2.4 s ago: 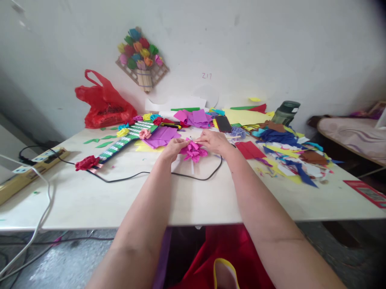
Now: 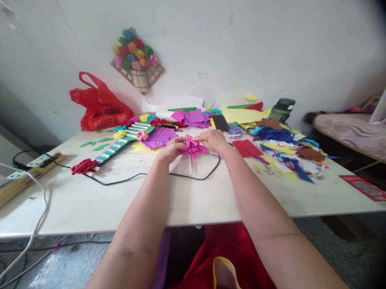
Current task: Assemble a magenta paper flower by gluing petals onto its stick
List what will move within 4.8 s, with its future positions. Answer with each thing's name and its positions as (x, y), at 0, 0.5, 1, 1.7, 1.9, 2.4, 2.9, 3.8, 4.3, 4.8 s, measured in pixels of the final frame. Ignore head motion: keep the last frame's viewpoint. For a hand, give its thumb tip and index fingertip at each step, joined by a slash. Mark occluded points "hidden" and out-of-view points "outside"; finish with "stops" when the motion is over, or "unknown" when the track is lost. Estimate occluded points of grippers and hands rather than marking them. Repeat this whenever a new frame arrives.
left hand: (189, 148)/(192, 140) (184, 142)/(189, 139) (181, 142)/(183, 140) (182, 142)/(188, 140) (182, 143)/(188, 139) (187, 140)/(188, 141) (188, 138)/(187, 142) (188, 137)/(185, 143) stops
right hand: (199, 140)/(192, 139) (200, 139)/(192, 139) (198, 141)/(191, 141) (198, 140)/(191, 138) (197, 141)/(191, 138) (197, 141)/(191, 138) (197, 139)/(194, 137) (200, 138)/(199, 138) (214, 134)/(212, 136) (213, 143)/(213, 144)

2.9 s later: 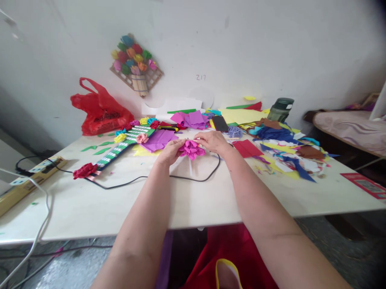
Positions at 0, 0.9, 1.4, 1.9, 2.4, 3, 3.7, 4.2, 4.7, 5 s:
magenta paper flower: (191, 149) (190, 148) (189, 146) (189, 147) (189, 147) (188, 146) (185, 143) stops
white hot glue gun: hidden hidden (204, 146) (204, 146) (204, 146) (204, 146) (202, 145) (211, 127) (206, 130) (205, 131)
left hand: (188, 140)/(187, 144) (187, 139)/(185, 145) (185, 137)/(183, 144) (185, 137)/(183, 145) (185, 137)/(183, 145) (184, 136)/(182, 144) (182, 134)/(180, 142) stops
right hand: (197, 140)/(193, 139) (200, 139)/(199, 140) (213, 135)/(212, 137) (213, 144)/(213, 145) (222, 143)/(225, 141) (217, 142)/(214, 140) (206, 148)/(203, 143) (211, 136)/(212, 134) (202, 141)/(208, 141) (203, 141)/(206, 141)

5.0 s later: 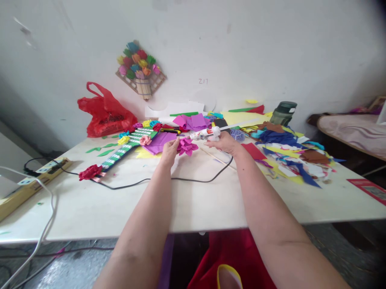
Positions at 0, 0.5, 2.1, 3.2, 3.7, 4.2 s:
magenta paper flower: (186, 147) (186, 147) (187, 146) (183, 145) (176, 140) (187, 144)
white hot glue gun: (207, 134) (204, 135) (200, 138) (217, 120) (207, 140) (198, 150)
left hand: (183, 136)/(183, 144) (182, 136)/(182, 143) (183, 136)/(183, 143) (180, 137)/(178, 143) (170, 132)/(170, 139) (181, 136)/(180, 142)
right hand: (205, 144)/(208, 144) (202, 145)/(202, 139) (200, 144)/(202, 137) (209, 126)/(212, 132) (207, 144)/(208, 138) (199, 155)/(196, 147)

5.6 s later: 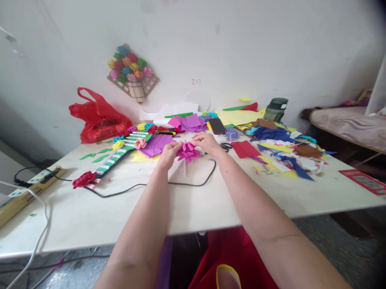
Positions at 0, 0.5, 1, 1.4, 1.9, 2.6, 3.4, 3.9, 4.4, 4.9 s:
thin wooden stick: (212, 158) (212, 158) (212, 158) (212, 158) (212, 158) (216, 153) (203, 139) (202, 140) (201, 140) (199, 142)
left hand: (185, 142)/(184, 149) (186, 143)/(185, 150) (186, 143)/(184, 150) (182, 141)/(181, 148) (180, 140)/(178, 147) (178, 140)/(177, 146) (179, 141)/(178, 147) stops
right hand: (190, 142)/(192, 145) (190, 143)/(193, 147) (190, 143)/(193, 147) (216, 148)/(213, 148) (223, 160)/(221, 160) (219, 146)/(216, 145) (211, 140)/(210, 141) (210, 141)/(213, 144) (209, 141)/(212, 144) (208, 143)/(210, 145)

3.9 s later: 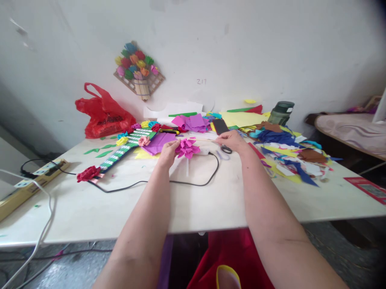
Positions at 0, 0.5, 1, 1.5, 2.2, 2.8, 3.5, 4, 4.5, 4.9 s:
thin wooden stick: (206, 140) (205, 140) (203, 142) (199, 143) stops
left hand: (183, 140)/(182, 146) (184, 140)/(183, 147) (186, 142)/(184, 147) (187, 143)/(186, 147) (188, 144)/(186, 148) (186, 143)/(185, 148) (185, 142)/(188, 146) stops
right hand: (214, 141)/(217, 145) (213, 142)/(215, 145) (212, 144)/(213, 145) (208, 145)/(204, 143) stops

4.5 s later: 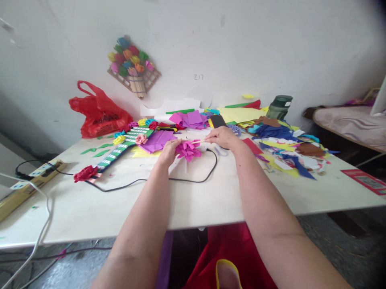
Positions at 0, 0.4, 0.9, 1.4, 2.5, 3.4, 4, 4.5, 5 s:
thin wooden stick: (198, 142) (198, 141) (198, 141) (198, 142) (200, 139) (197, 123) (193, 123) (187, 129) (195, 121)
left hand: (183, 140)/(187, 143) (183, 140)/(188, 142) (183, 140)/(188, 142) (184, 139)/(187, 142) (183, 141)/(184, 143) (183, 140)/(185, 140) (184, 139)/(189, 139) (189, 143)/(188, 134) (185, 142)/(183, 134)
right hand: (206, 141)/(204, 140) (206, 141)/(204, 141) (206, 141)/(204, 140) (206, 140)/(204, 139) (208, 137)/(205, 137) (198, 135)/(200, 140) (196, 136)/(200, 140) (194, 139)/(199, 143) (201, 126)/(201, 132)

